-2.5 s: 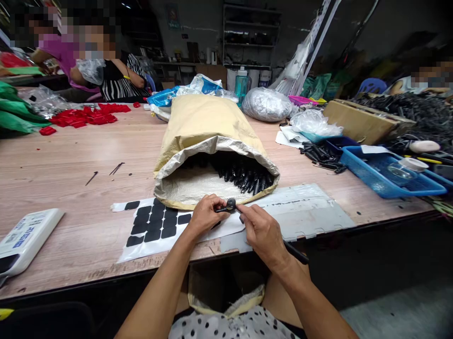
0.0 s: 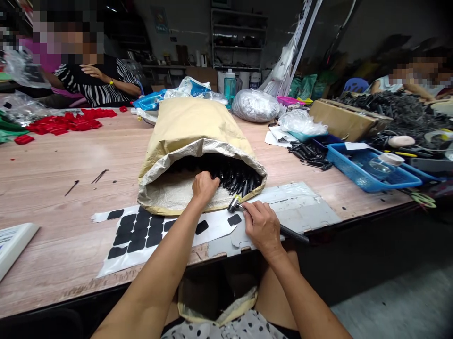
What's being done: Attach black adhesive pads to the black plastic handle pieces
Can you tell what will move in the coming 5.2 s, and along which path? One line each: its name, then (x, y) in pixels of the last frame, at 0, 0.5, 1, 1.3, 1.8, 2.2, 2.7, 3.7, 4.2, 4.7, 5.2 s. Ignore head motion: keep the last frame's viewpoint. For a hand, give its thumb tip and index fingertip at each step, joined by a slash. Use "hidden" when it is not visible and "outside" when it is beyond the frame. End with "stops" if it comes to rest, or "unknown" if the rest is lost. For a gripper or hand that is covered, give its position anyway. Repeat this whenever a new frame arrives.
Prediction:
small hammer with black grip: (269, 222) (269, 223) (269, 224) (257, 230) (254, 235) (260, 232) (271, 224) stops
left hand: (217, 179)/(214, 182) (212, 213)/(210, 211) (213, 218)/(213, 214) (214, 217)/(214, 212) (213, 217)/(214, 213) (213, 217)/(212, 213) (209, 219)/(209, 213) (229, 300)/(233, 286) (205, 170)/(205, 176) (204, 183)/(200, 183) (215, 218)/(216, 212)
right hand: (247, 212)/(243, 205) (248, 212)/(244, 205) (253, 209)/(247, 200) (239, 213)/(232, 203) (233, 218)/(224, 208) (241, 213)/(234, 204) (249, 211)/(245, 204) stops

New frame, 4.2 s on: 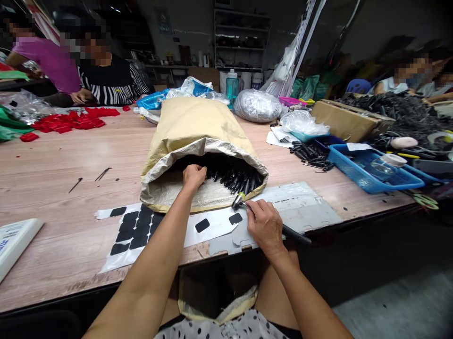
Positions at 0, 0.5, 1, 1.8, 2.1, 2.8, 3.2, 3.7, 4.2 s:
small hammer with black grip: (272, 221) (273, 222) (272, 223) (255, 230) (255, 232) (272, 223) stops
black plastic handle piece: hidden hidden (218, 211) (214, 211) (214, 210) (214, 211) (213, 211) (228, 307) hidden
left hand: (206, 169)/(206, 175) (206, 182)/(202, 182) (216, 217)/(218, 211) (215, 216)/(215, 211) (215, 216)/(215, 211) (213, 217)/(213, 211) (213, 216)/(213, 210) (223, 307)/(226, 303) (233, 292)/(233, 286)
right hand: (250, 210)/(247, 203) (250, 210)/(247, 203) (250, 210)/(247, 203) (232, 214)/(224, 203) (234, 215)/(225, 204) (250, 209)/(245, 203) stops

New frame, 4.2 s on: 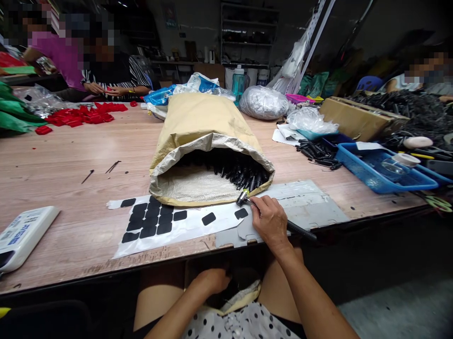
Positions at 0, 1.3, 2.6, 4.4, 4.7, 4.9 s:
small hammer with black grip: (277, 218) (277, 219) (260, 229) (274, 219) stops
left hand: (237, 284)/(237, 278) (220, 208)/(220, 204) (222, 208)/(225, 204) (230, 287)/(229, 287) unknown
right hand: (255, 206)/(251, 199) (254, 205)/(252, 199) (240, 210)/(232, 200) (252, 206)/(248, 199) stops

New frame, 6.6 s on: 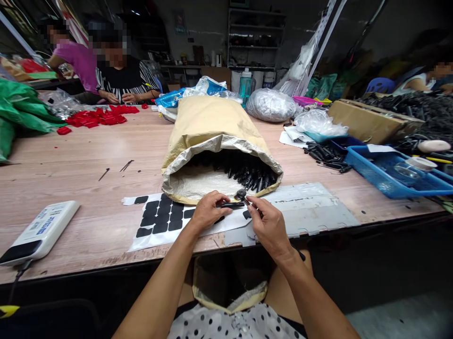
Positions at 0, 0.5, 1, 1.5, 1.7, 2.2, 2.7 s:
small hammer with black grip: (272, 225) (264, 227) (272, 226) (282, 221) stops
right hand: (253, 206)/(246, 197) (245, 210)/(236, 200) (252, 208)/(244, 198) (261, 205)/(256, 199) stops

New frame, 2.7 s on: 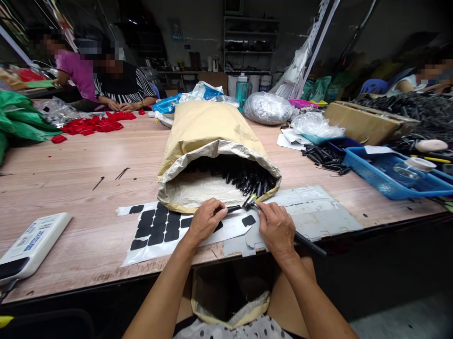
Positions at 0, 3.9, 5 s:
tan woven sack with rolled rim: (230, 300) (227, 290) (227, 288)
left hand: (227, 209)/(225, 214) (275, 278)/(266, 280) (272, 275)/(272, 268)

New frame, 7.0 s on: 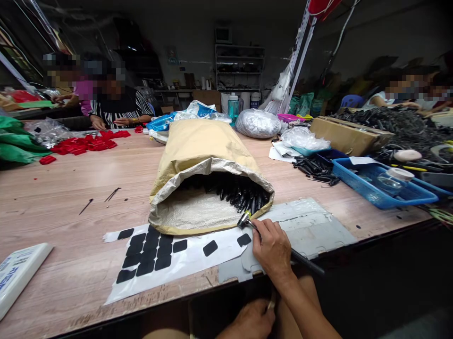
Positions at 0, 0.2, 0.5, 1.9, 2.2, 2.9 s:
tan woven sack with rolled rim: (226, 314) (226, 313) hidden (228, 326) (233, 319) (239, 317)
left hand: (276, 308)/(277, 313) (274, 286)/(281, 297) unknown
right hand: (257, 230)/(253, 221) (257, 229)/(253, 221) (257, 229)/(253, 221) (272, 296)/(272, 301) (279, 291)/(276, 293) (302, 297)/(303, 279)

